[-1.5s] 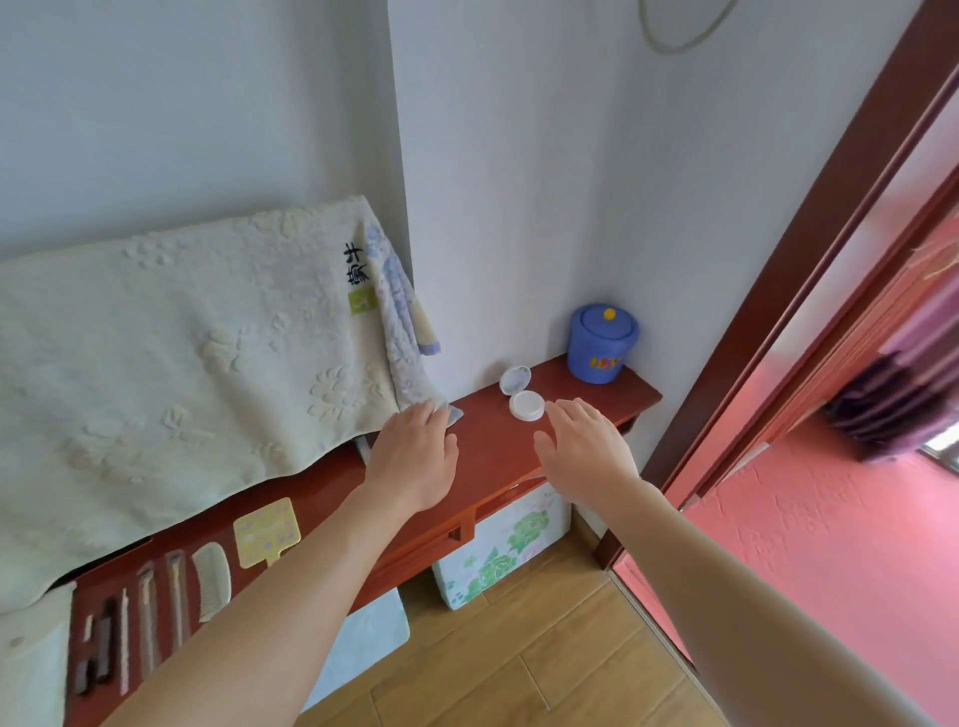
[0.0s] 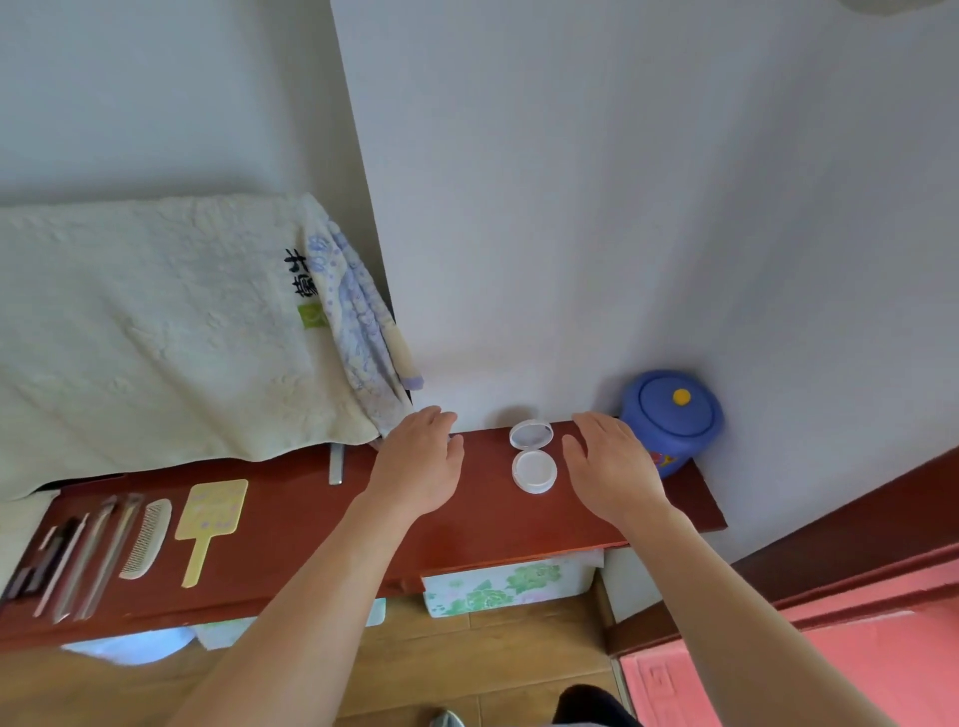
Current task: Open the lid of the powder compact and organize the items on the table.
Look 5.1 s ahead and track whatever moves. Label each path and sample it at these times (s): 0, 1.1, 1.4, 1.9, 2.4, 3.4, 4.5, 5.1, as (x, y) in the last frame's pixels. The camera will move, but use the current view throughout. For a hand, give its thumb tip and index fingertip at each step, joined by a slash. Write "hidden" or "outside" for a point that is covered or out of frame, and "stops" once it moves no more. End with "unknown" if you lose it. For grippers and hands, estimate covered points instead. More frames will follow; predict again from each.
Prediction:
white round powder compact: (533, 462) (533, 462) (533, 462) (532, 462) (514, 455) (358, 488) (300, 490) (283, 496)
left hand: (455, 430)/(452, 411) (501, 492)/(478, 449) (503, 511)/(483, 461) (502, 511)/(482, 461) (489, 513)/(469, 467) (321, 556)/(303, 513) (276, 563)/(261, 524) (258, 566)/(253, 528)
right hand: (570, 436)/(580, 417) (531, 479)/(555, 457) (522, 493)/(543, 457) (524, 491)/(541, 455) (509, 487)/(523, 448) (348, 523)/(373, 472) (289, 526)/(318, 475) (266, 530)/(301, 485)

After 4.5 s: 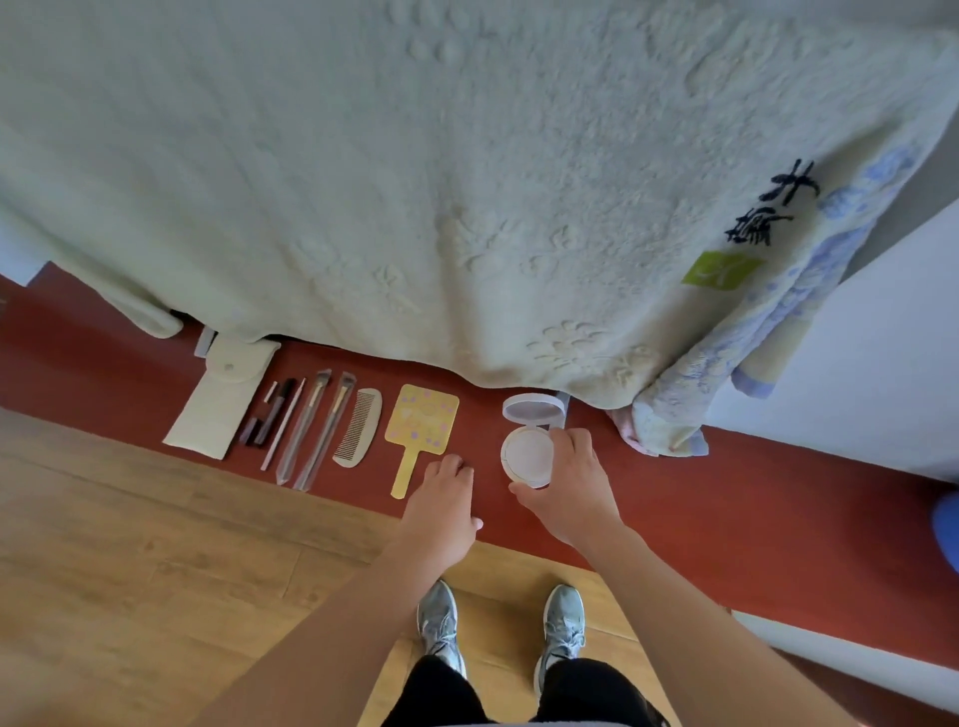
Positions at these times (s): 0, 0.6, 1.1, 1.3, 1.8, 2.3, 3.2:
white round powder compact: (529, 445) (501, 438) (495, 442) stops
right hand: (513, 484)/(548, 433) (480, 472)/(520, 432) (472, 476)/(514, 436) (472, 476)/(512, 437) (467, 478)/(508, 439) stops

